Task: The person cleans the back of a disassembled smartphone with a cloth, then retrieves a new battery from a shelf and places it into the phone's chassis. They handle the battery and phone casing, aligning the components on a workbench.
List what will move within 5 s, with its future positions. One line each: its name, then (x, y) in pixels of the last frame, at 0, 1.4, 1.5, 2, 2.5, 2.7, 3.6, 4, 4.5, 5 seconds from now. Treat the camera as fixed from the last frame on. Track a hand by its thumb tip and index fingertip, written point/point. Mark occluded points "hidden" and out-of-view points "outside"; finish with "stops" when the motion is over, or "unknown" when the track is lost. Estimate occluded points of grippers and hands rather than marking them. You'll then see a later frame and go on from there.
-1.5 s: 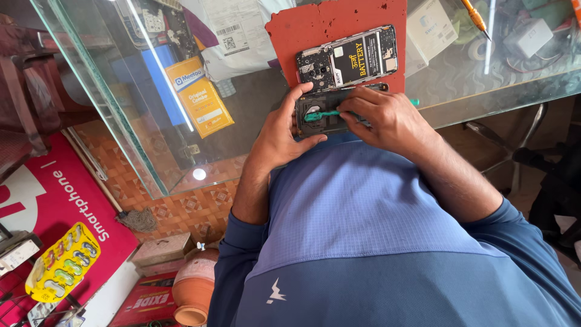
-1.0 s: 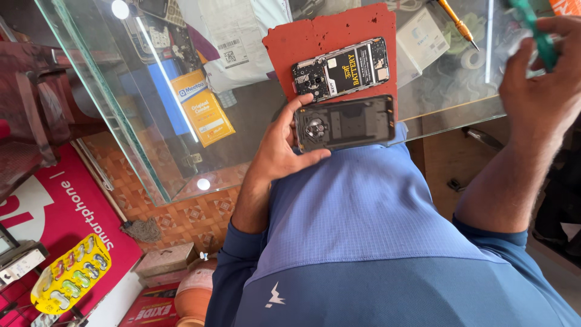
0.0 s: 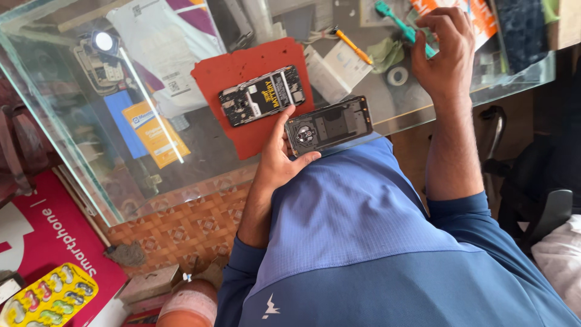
phone back cover with colorful patterned exterior: (329, 126) (342, 102) (343, 101) (320, 88) stops
light green cleaning cloth: hidden outside outside (396, 93) (337, 119) (315, 148) (328, 129) (324, 124) (318, 122) (341, 104)
left hand: (318, 155)/(292, 105) (321, 136)/(284, 91) (321, 136)/(283, 91) (321, 137)/(291, 90) (314, 118)/(318, 115) (318, 124)/(313, 109) (328, 118)/(326, 95) (311, 121)/(305, 91) (312, 108)/(307, 101) (319, 108)/(317, 98)
right hand: (427, 38)/(423, 27) outside outside (419, 90)/(422, 59) (368, 105)/(357, 77) (329, 131)/(325, 97) (335, 121)/(328, 115) (338, 104)/(339, 83) (329, 109)/(337, 95) (330, 113)/(332, 102)

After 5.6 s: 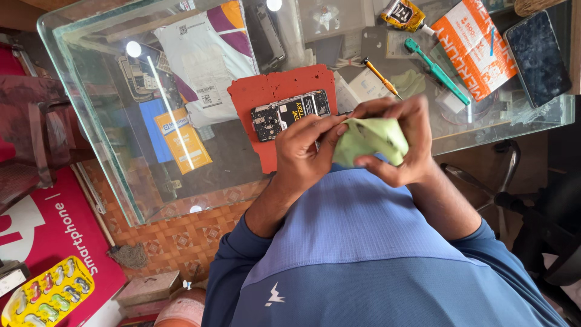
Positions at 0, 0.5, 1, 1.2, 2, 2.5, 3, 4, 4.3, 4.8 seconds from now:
light green cleaning cloth: (370, 141) (369, 152) (349, 143) (365, 138) (365, 130) (354, 146) (343, 141) (346, 142) (340, 141) (339, 142)
left hand: (342, 126)/(342, 115) (341, 132)/(348, 132) (348, 133)/(347, 125) (346, 130)/(344, 122) (337, 128)/(338, 119) (322, 131)/(324, 125) (317, 131)/(316, 127) (324, 142)/(319, 137) (326, 144)/(321, 138) (329, 144)/(324, 139)
right hand: (361, 156)/(388, 122) (352, 145)/(355, 136) (350, 150)/(357, 112) (349, 134)/(357, 127) (347, 133)/(349, 119) (335, 143)/(338, 136) (330, 143)/(332, 132) (333, 141)/(335, 134) stops

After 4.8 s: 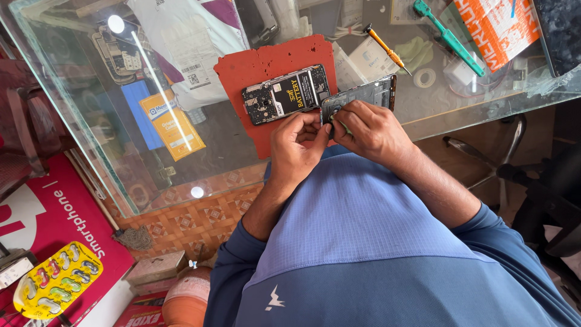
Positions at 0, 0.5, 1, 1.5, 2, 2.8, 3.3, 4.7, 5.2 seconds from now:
light green cleaning cloth: (341, 124) (345, 129) (345, 129) (344, 129) (356, 128) (353, 128) (350, 129) (363, 122) (347, 130)
right hand: (336, 126)/(339, 118) (336, 129)/(340, 117) (336, 128)/(342, 117) (337, 127)/(342, 117) (345, 120)/(351, 117) (344, 119)/(353, 119) (341, 120)/(351, 120) (350, 111)/(360, 112) (337, 121)/(342, 120)

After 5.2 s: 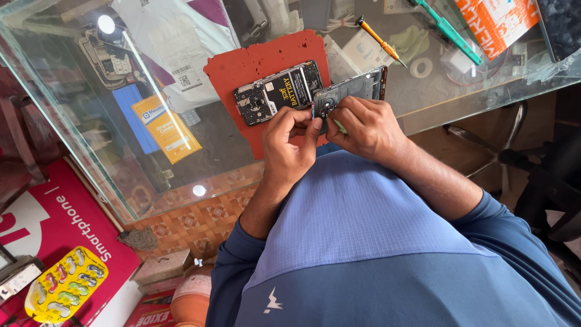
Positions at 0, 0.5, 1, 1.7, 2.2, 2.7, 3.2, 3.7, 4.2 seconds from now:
light green cleaning cloth: (341, 128) (338, 124) (339, 121) (346, 121) (348, 111) (345, 115) (345, 113) (342, 116) (344, 120)
right hand: (332, 119)/(336, 118) (329, 119)/(337, 117) (331, 116)/(337, 112) (334, 121)/(330, 109) (332, 110)/(337, 100) (335, 113)/(335, 103) (333, 111)/(338, 102) (332, 112)/(337, 104) (334, 117)/(337, 109)

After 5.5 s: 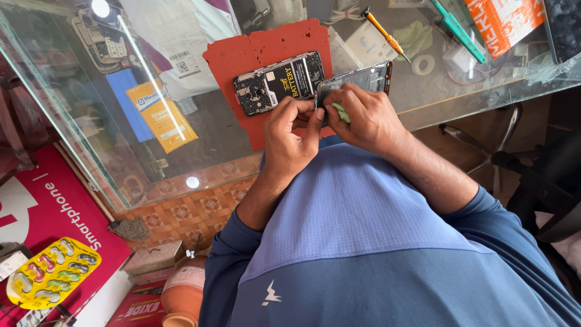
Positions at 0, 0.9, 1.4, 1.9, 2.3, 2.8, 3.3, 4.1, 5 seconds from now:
phone back cover with colorful patterned exterior: (354, 84) (352, 86) (351, 84) (350, 84) (349, 83) (332, 128) (296, 111) (272, 90) (275, 87)
light green cleaning cloth: (341, 112) (344, 116) (353, 105) (347, 108) (345, 108) (438, 37) stops
left hand: (323, 109)/(318, 108) (321, 107)/(315, 105) (317, 106)/(312, 106) (319, 107)/(314, 105) (316, 108)/(311, 105) (282, 126)/(278, 122) (236, 133)/(220, 109) (259, 125)/(225, 85) (258, 120)/(256, 100)
right hand: (331, 110)/(334, 102) (334, 113)/(338, 105) (341, 101)/(344, 93) (336, 104)/(341, 96) (334, 104)/(341, 99) (379, 65)/(375, 54) (332, 120)/(307, 107) (297, 111)/(276, 90) (301, 108)/(278, 91)

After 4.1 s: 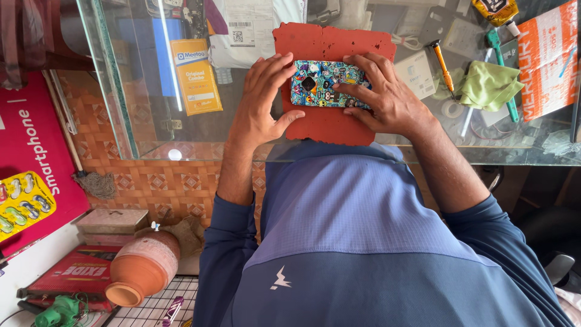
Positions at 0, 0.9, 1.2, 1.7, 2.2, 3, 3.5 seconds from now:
phone back cover with colorful patterned exterior: (332, 84) (333, 84) (333, 84) (334, 84) (336, 70) (342, 55) hidden
smartphone body with battery: hidden hidden hidden hidden hidden (341, 60) (349, 124)
left hand: (307, 114)/(293, 66) (305, 109)/(312, 90) (303, 111)/(312, 88) (297, 98)/(307, 74) (311, 85)/(315, 62) (318, 61)/(321, 46) (326, 105)/(333, 109)
right hand: (346, 112)/(336, 87) (348, 111)/(335, 88) (349, 115)/(335, 87) (350, 118)/(338, 84) (364, 88)/(354, 68) (364, 66)/(359, 47) (370, 121)/(366, 106)

